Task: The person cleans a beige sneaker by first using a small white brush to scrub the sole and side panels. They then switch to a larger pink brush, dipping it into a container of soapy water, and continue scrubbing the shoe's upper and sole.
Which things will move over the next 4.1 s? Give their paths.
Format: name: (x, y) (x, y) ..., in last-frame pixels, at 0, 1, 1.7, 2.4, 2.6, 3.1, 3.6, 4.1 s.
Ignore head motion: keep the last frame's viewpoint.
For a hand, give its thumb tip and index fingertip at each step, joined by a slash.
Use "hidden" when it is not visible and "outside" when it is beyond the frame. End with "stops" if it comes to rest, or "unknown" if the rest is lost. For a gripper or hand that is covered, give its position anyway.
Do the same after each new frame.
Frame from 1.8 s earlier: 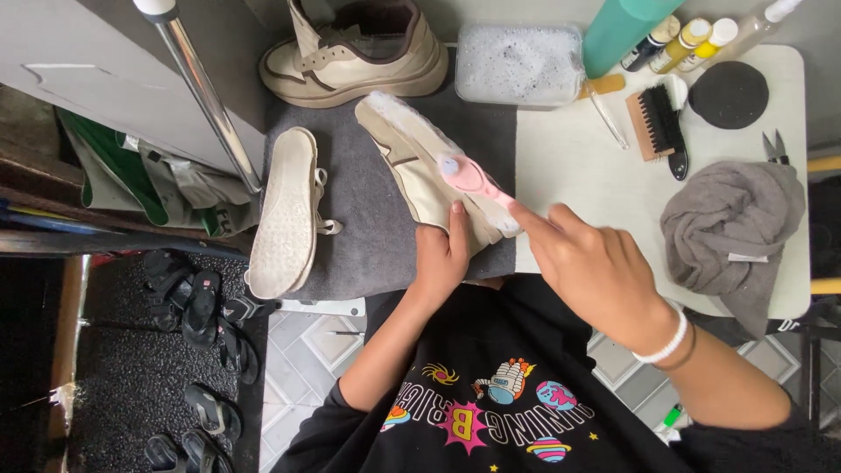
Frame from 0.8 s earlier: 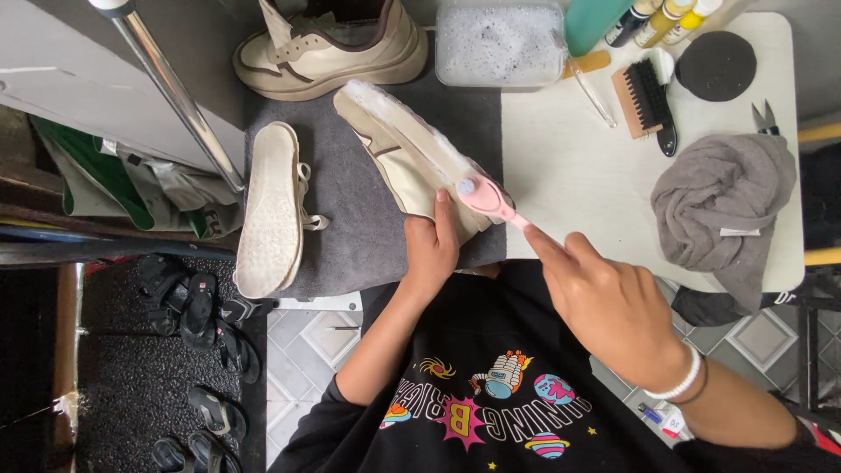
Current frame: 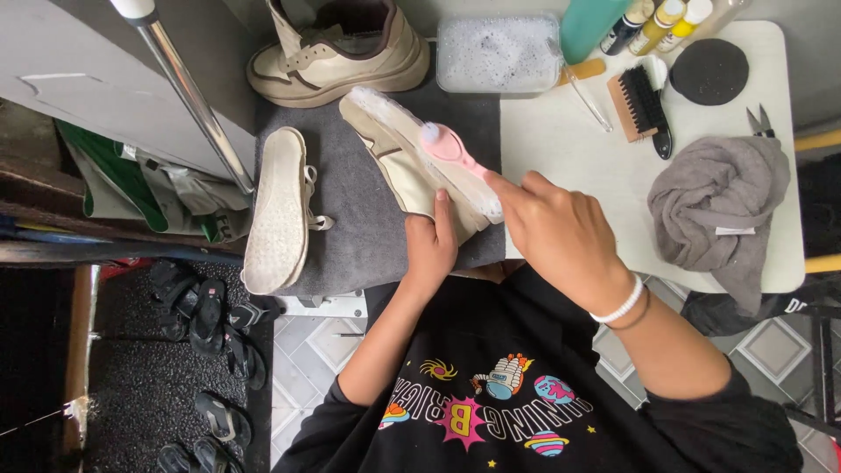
pink scrub brush: (470, 164) (383, 110) (453, 146) (533, 186) (533, 223) (462, 137) (520, 221) (423, 90)
left hand: (437, 198)/(451, 233) (437, 197)/(448, 233) (440, 200)/(451, 233) (440, 198)/(439, 235) (441, 198)/(438, 236) (441, 199)/(438, 236) (439, 198)/(437, 232) (442, 199)/(435, 241)
right hand: (518, 197)/(490, 181) (431, 131)/(404, 118) (494, 176)/(471, 162) (586, 220)/(558, 198) (587, 258)/(560, 234) (514, 171)/(488, 149) (570, 258)/(548, 236) (469, 122)/(446, 104)

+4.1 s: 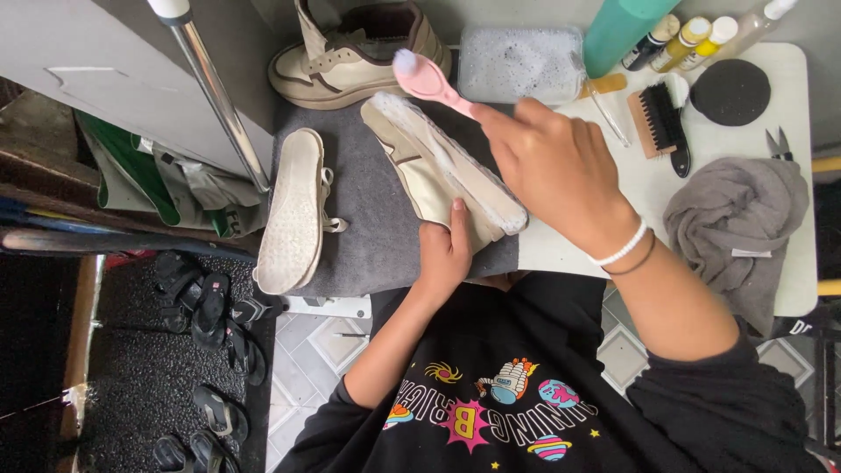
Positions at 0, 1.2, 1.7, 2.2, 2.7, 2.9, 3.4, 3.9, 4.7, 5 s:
beige sneaker with brown trim: (438, 172) (433, 172) (437, 172) (437, 172) (428, 204) (436, 203) (443, 197) (441, 197) (445, 203) (447, 207)
pink scrub brush: (452, 99) (487, 175) (510, 191) (560, 199) (522, 202) (527, 191) (500, 212) (488, 227) (530, 187) (519, 207)
left hand: (460, 206)/(451, 248) (455, 204)/(465, 238) (453, 205)/(464, 238) (454, 213)/(446, 192) (386, 207)/(390, 239) (394, 188)/(393, 220) (409, 184)/(402, 212) (402, 183)/(398, 212) (406, 193)/(400, 226) (409, 197)/(396, 230)
right hand: (496, 133)/(474, 113) (533, 204)/(506, 191) (557, 215)/(526, 200) (595, 231)/(579, 211) (557, 224)/(541, 206) (556, 217)/(542, 198) (525, 238)/(512, 225) (521, 241)/(507, 225) (570, 218)/(545, 210) (572, 215)/(549, 207)

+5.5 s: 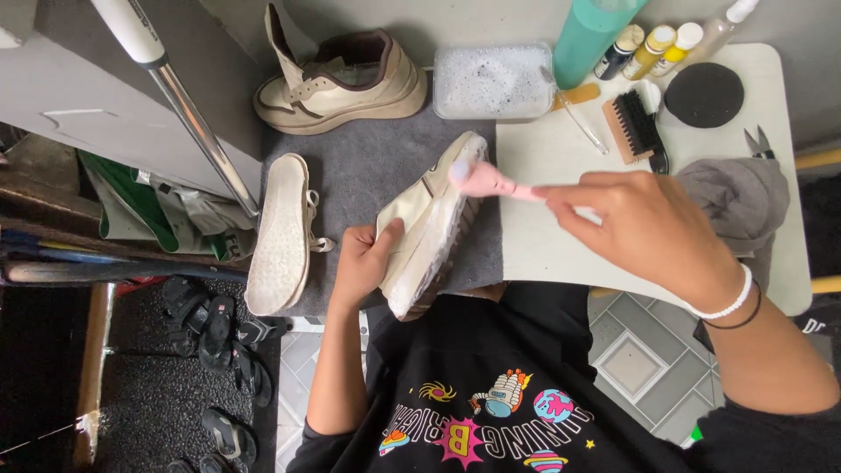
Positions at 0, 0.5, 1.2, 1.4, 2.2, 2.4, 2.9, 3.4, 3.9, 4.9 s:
beige sneaker with brown trim: (432, 225) (433, 227) (435, 228) (432, 227) (435, 229) (433, 230) (444, 216) (438, 190) (431, 178) (429, 180)
pink scrub brush: (513, 191) (532, 149) (509, 218) (510, 201) (508, 203) (507, 201) (496, 269) (489, 268) (495, 268) (499, 247)
left hand: (399, 221)/(369, 256) (400, 227)/(368, 261) (401, 228)/(369, 261) (400, 228)/(367, 261) (401, 230)/(370, 264) (399, 230)/(367, 265) (411, 215)/(370, 249) (410, 190)/(367, 229) (408, 179)/(366, 224) (393, 173)/(378, 225)
right hand: (562, 206)/(537, 193) (578, 174)/(559, 155) (562, 222)/(537, 209) (562, 218)/(541, 201) (561, 209)/(535, 193) (556, 224)/(532, 207) (556, 267)/(531, 254) (530, 304)/(511, 290) (535, 307)/(514, 290) (538, 279)/(515, 269)

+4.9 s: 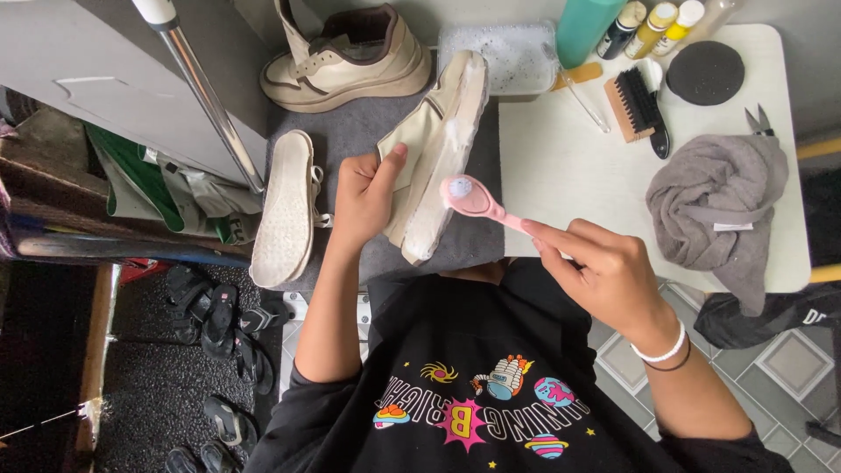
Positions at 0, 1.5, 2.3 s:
beige sneaker with brown trim: (435, 154) (449, 182) (451, 197)
pink scrub brush: (503, 217) (508, 195) (525, 189)
left hand: (400, 147)/(384, 198) (407, 156)/(410, 190) (420, 167)/(407, 198)
right hand: (541, 248)/(519, 237) (532, 230)/(517, 217) (555, 210)/(547, 190)

